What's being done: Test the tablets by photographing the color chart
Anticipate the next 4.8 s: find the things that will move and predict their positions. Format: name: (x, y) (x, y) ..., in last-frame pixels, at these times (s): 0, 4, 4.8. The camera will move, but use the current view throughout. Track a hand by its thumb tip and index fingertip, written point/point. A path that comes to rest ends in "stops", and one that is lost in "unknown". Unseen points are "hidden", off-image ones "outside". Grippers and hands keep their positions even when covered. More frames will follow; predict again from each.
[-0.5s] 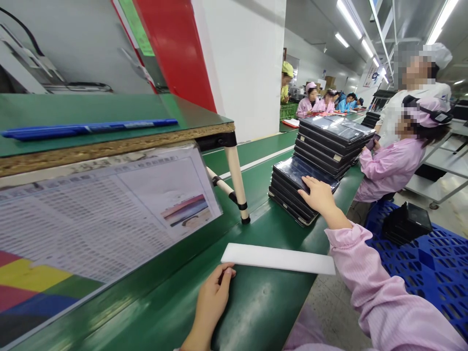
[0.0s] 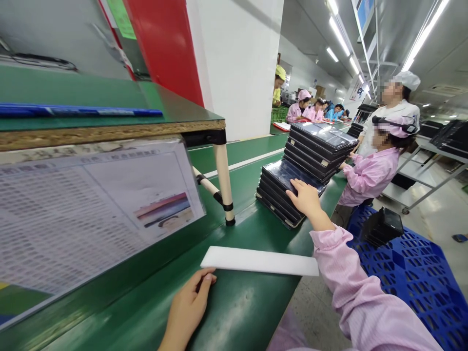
left hand: (210, 275)/(213, 272) outside outside
right hand: (287, 190)/(290, 181) outside outside

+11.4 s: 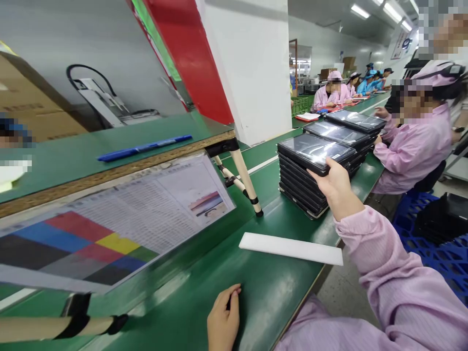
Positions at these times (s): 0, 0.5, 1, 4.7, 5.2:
black tablet with wrinkled film: hidden hidden outside (179, 333) (215, 294)
black tablet with screen film: hidden hidden hidden outside (249, 335)
left hand: (236, 292)/(240, 288) (236, 292)/(241, 288) (244, 289)/(250, 284) outside (186, 324)/(190, 301)
right hand: (321, 154)/(324, 156) (299, 230)/(295, 218) (270, 278)/(264, 265) (233, 267)/(227, 262) (240, 252)/(235, 241)

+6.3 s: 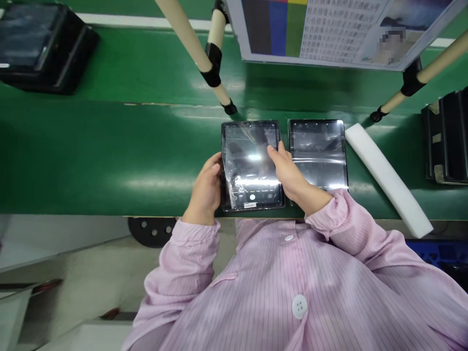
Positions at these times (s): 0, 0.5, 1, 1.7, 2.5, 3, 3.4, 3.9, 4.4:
white foam strip: (389, 179) (389, 179) (380, 166) (352, 148) (340, 155) (341, 152) (344, 157) stops
left hand: (218, 162)/(224, 155) (240, 222)/(216, 171) (246, 215)/(222, 170) (246, 211)/(231, 172) (256, 211)/(257, 195) (249, 223)/(255, 209) (261, 217)/(267, 205) (255, 208)/(259, 194) (252, 213)/(256, 197)
right hand: (264, 140)/(276, 139) (339, 185)/(352, 156) (375, 177)/(392, 156) (369, 172)/(366, 146) (356, 164)/(348, 152) (361, 164)/(349, 149) (355, 167)/(343, 154) stops

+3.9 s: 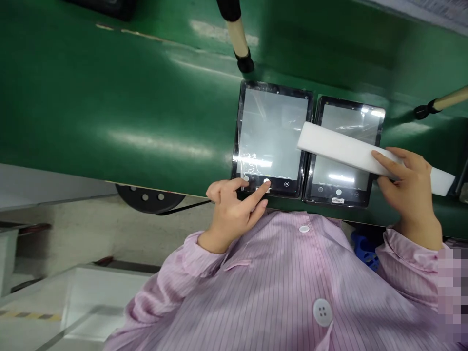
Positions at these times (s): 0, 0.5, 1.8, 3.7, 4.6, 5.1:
white foam strip: (373, 159) (370, 158) (416, 199) (364, 161) (375, 166) (369, 169)
black tablet with wrinkled film: (273, 139) (273, 139) (273, 139) (274, 141) (264, 165) (261, 156)
left hand: (263, 197)/(270, 183) (261, 203)/(267, 186) (323, 210)/(335, 197) (238, 63)/(245, 87) (227, 195)/(238, 210) (220, 171)/(227, 163)
right hand: (379, 171)/(371, 155) (381, 174)/(373, 156) (412, 214)/(411, 197) (375, 176)/(364, 159) (378, 173)/(364, 163) (370, 171)/(355, 161)

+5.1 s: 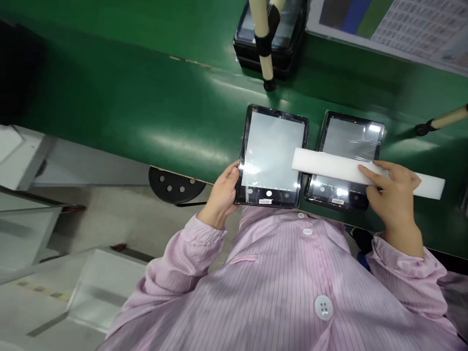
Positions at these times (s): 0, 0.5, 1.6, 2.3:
white foam strip: (367, 174) (393, 180) (396, 177) (392, 176)
black tablet with wrinkled film: (273, 157) (272, 127) (268, 117) (268, 120)
left hand: (239, 164)/(244, 161) (212, 163)/(221, 142) (212, 155)/(227, 138) (214, 157)/(227, 140)
right hand: (371, 179)/(357, 169) (399, 193)/(405, 179) (406, 190)/(400, 175) (403, 190)/(395, 174)

